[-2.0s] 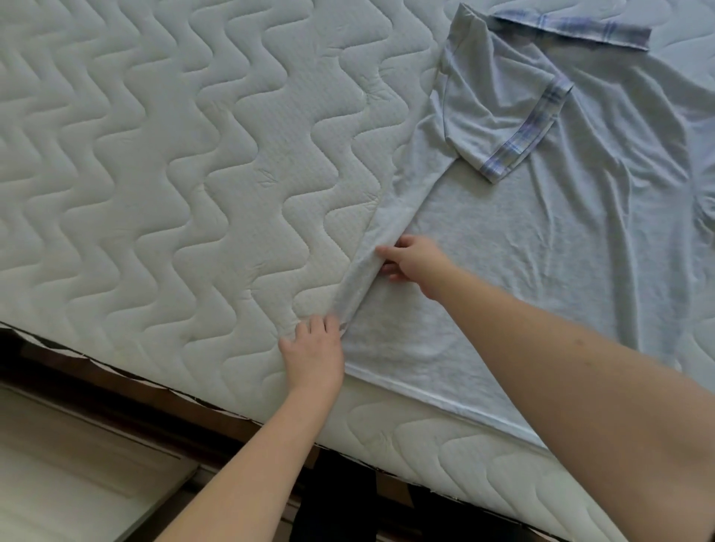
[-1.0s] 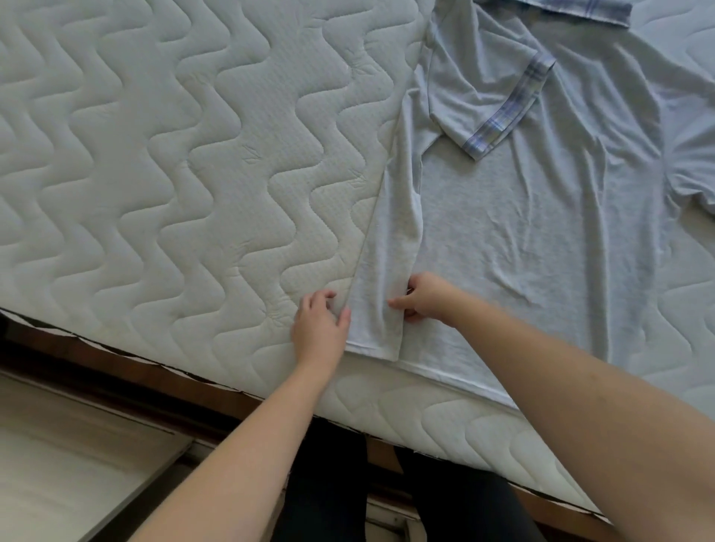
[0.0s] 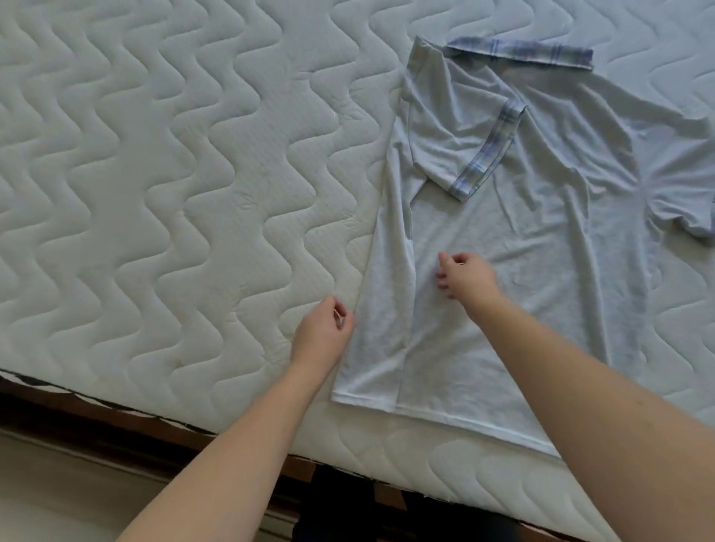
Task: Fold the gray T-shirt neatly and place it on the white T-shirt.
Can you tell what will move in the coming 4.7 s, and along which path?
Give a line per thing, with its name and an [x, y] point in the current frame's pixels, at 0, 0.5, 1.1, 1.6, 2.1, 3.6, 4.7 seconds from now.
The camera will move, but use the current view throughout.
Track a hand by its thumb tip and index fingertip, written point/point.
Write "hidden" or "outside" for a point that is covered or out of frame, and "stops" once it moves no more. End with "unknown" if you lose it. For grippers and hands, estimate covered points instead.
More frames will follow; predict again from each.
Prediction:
gray T-shirt with plaid collar: [520, 229] [523, 214] [523, 215] [510, 208] [508, 205] [529, 235] [544, 219]
left hand: [351, 314]/[343, 319] [412, 204]/[394, 189] [448, 162]/[433, 178] [442, 63]/[439, 65] [439, 52]/[431, 44] [563, 205]/[589, 160] [650, 129]/[608, 122]
right hand: [441, 252]/[437, 269] [451, 174]/[455, 179] [495, 137]/[501, 158] [508, 90]/[509, 90] [503, 108]/[532, 101] [658, 209]/[658, 201] [603, 180]/[604, 151]

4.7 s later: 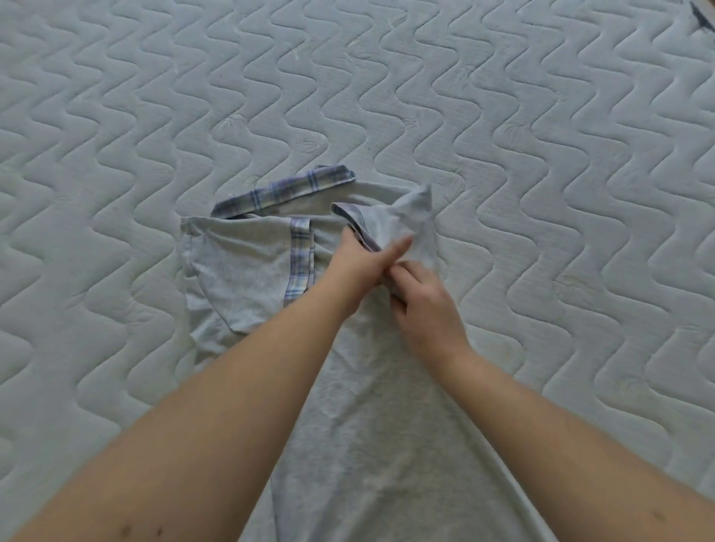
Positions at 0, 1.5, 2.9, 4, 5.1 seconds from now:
gray T-shirt with plaid collar: [363, 358] [346, 341] [332, 351] [361, 399] [338, 408]
left hand: [408, 233]/[379, 230] [390, 209]/[393, 214] [300, 252]/[301, 224] [499, 470]/[492, 468] outside
right hand: [397, 295]/[381, 267] [401, 339]/[400, 295] [386, 335]/[367, 288] outside outside

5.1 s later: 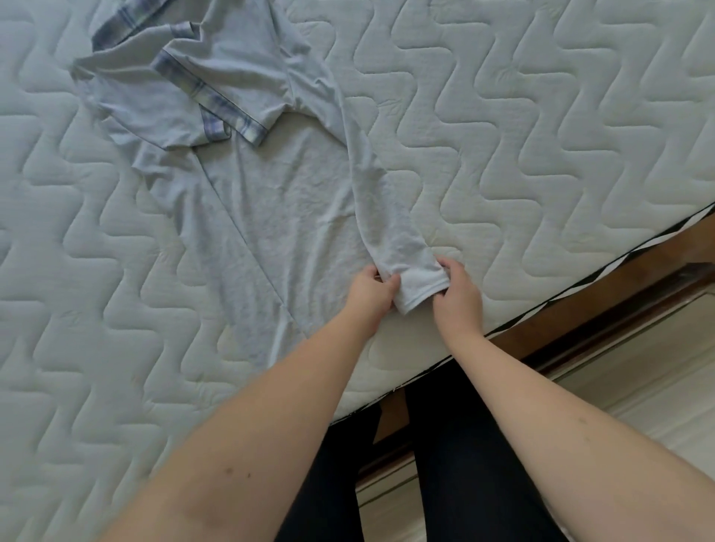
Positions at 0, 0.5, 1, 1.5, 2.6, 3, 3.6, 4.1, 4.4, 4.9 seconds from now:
gray T-shirt with plaid collar: [274, 168] [268, 170] [259, 166] [256, 159] [253, 161] [242, 154] [240, 151] [247, 160] [241, 161] [250, 164]
left hand: [397, 277]/[393, 272] [376, 252]/[367, 267] [337, 114]/[334, 131] [309, 119]/[300, 131] [191, 54]/[179, 57] [166, 69]/[136, 59] [190, 78]/[188, 83] [217, 163]/[204, 142] [208, 145]/[207, 143] [221, 257]/[177, 234]
right hand: [441, 290]/[436, 262] [453, 297]/[449, 262] [402, 252]/[398, 229] [390, 251]/[386, 214] [250, 110]/[244, 74] [229, 101]/[228, 71] [266, 102]/[249, 78] [251, 159]/[221, 117] [219, 130]/[218, 107] [303, 180]/[293, 156]

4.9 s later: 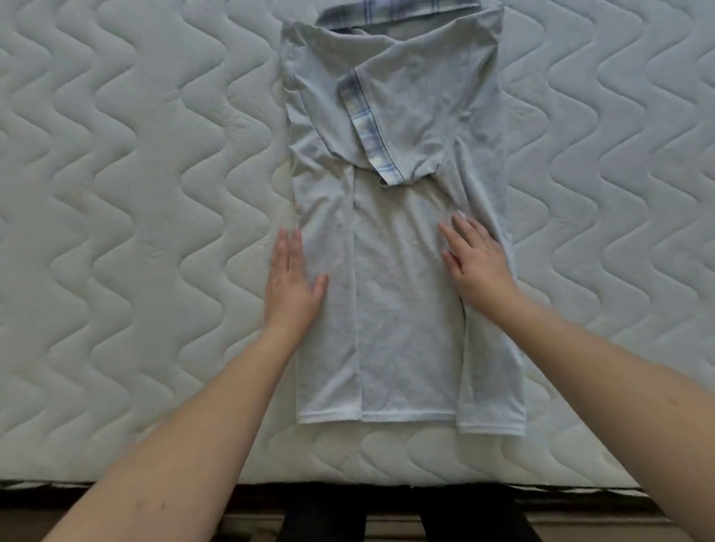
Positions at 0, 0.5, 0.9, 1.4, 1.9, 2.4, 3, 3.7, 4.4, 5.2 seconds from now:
gray T-shirt with plaid collar: [402, 207] [399, 206] [402, 218] [398, 229] [399, 233] [401, 233] [406, 245] [424, 362] [396, 231] [394, 214]
left hand: [323, 273]/[296, 231] [328, 368]/[315, 366] [305, 407]/[305, 397] [299, 449]/[287, 410] [295, 434]/[311, 415] [292, 426]/[309, 418] [320, 422]/[315, 418] outside [279, 169]/[291, 162] [325, 127]/[317, 109]
right hand: [443, 250]/[444, 219] [488, 361]/[505, 348] [515, 412]/[515, 395] [472, 460]/[485, 395] [487, 457]/[461, 418] [475, 421]/[477, 426] [510, 430]/[499, 423] outside [490, 152]/[501, 147] [449, 128]/[473, 89]

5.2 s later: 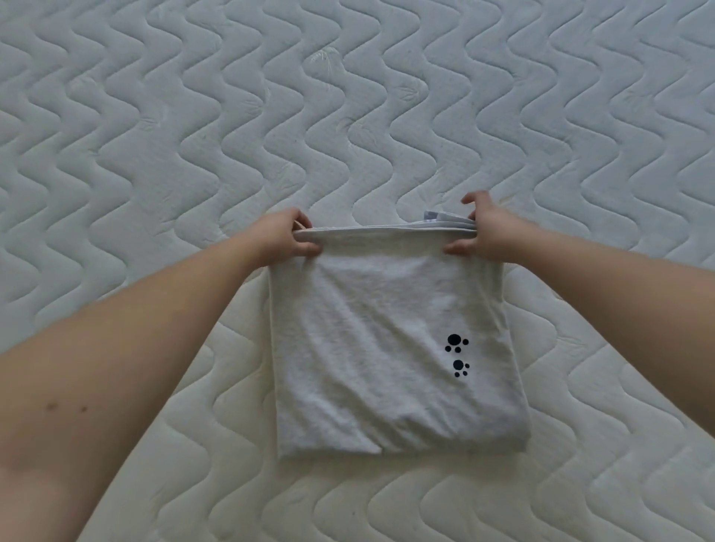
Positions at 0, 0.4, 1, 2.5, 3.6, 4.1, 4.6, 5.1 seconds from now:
gray T-shirt with plaid collar: [393, 335] [396, 340] [440, 102] [401, 359] [403, 354] stops
left hand: [318, 251]/[309, 232] [320, 269]/[316, 256] [241, 117]/[235, 91] [388, 424]/[388, 381] [382, 414]/[389, 382] [418, 394]/[417, 399] [424, 384]/[411, 362] [417, 415]/[405, 409]
right hand: [442, 248]/[462, 208] [463, 259]/[467, 245] [602, 115]/[626, 78] [489, 449]/[516, 507] [447, 449]/[438, 437] [459, 441]/[458, 445] [467, 425]/[479, 429] [452, 447]/[472, 445]

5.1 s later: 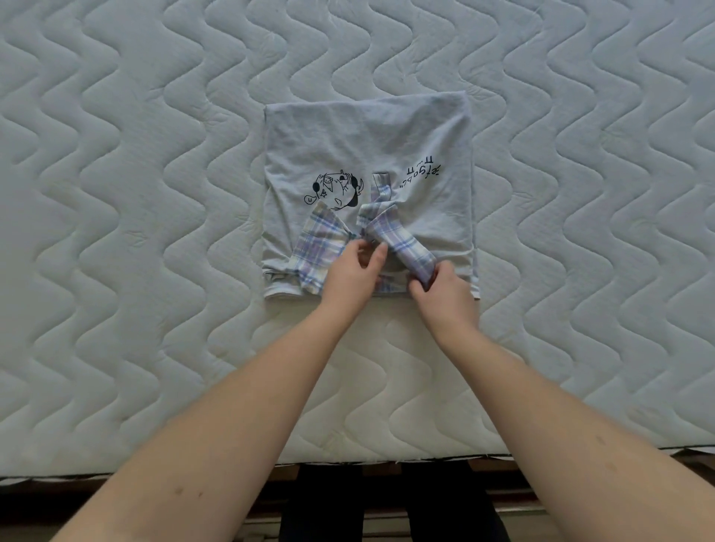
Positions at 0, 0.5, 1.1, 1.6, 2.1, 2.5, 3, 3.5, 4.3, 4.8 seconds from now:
gray T-shirt with plaid collar: [370, 198] [371, 198] [370, 195] [370, 197] [369, 198] [370, 198] [372, 200] [385, 215] outside hidden
left hand: [383, 245]/[374, 249] [384, 270]/[366, 264] [363, 217]/[358, 229] [271, 263]/[275, 280] [272, 260]/[265, 268] [273, 253]/[256, 256] [285, 251]/[283, 247] [259, 242]/[278, 246] [463, 74]/[498, 58] unknown
right hand: [414, 280]/[431, 280] [423, 308]/[426, 314] [437, 293]/[450, 301] [441, 267]/[463, 281] [467, 250]/[479, 251] [464, 258]/[486, 257] [450, 250]/[457, 256] [494, 237]/[488, 241] unknown

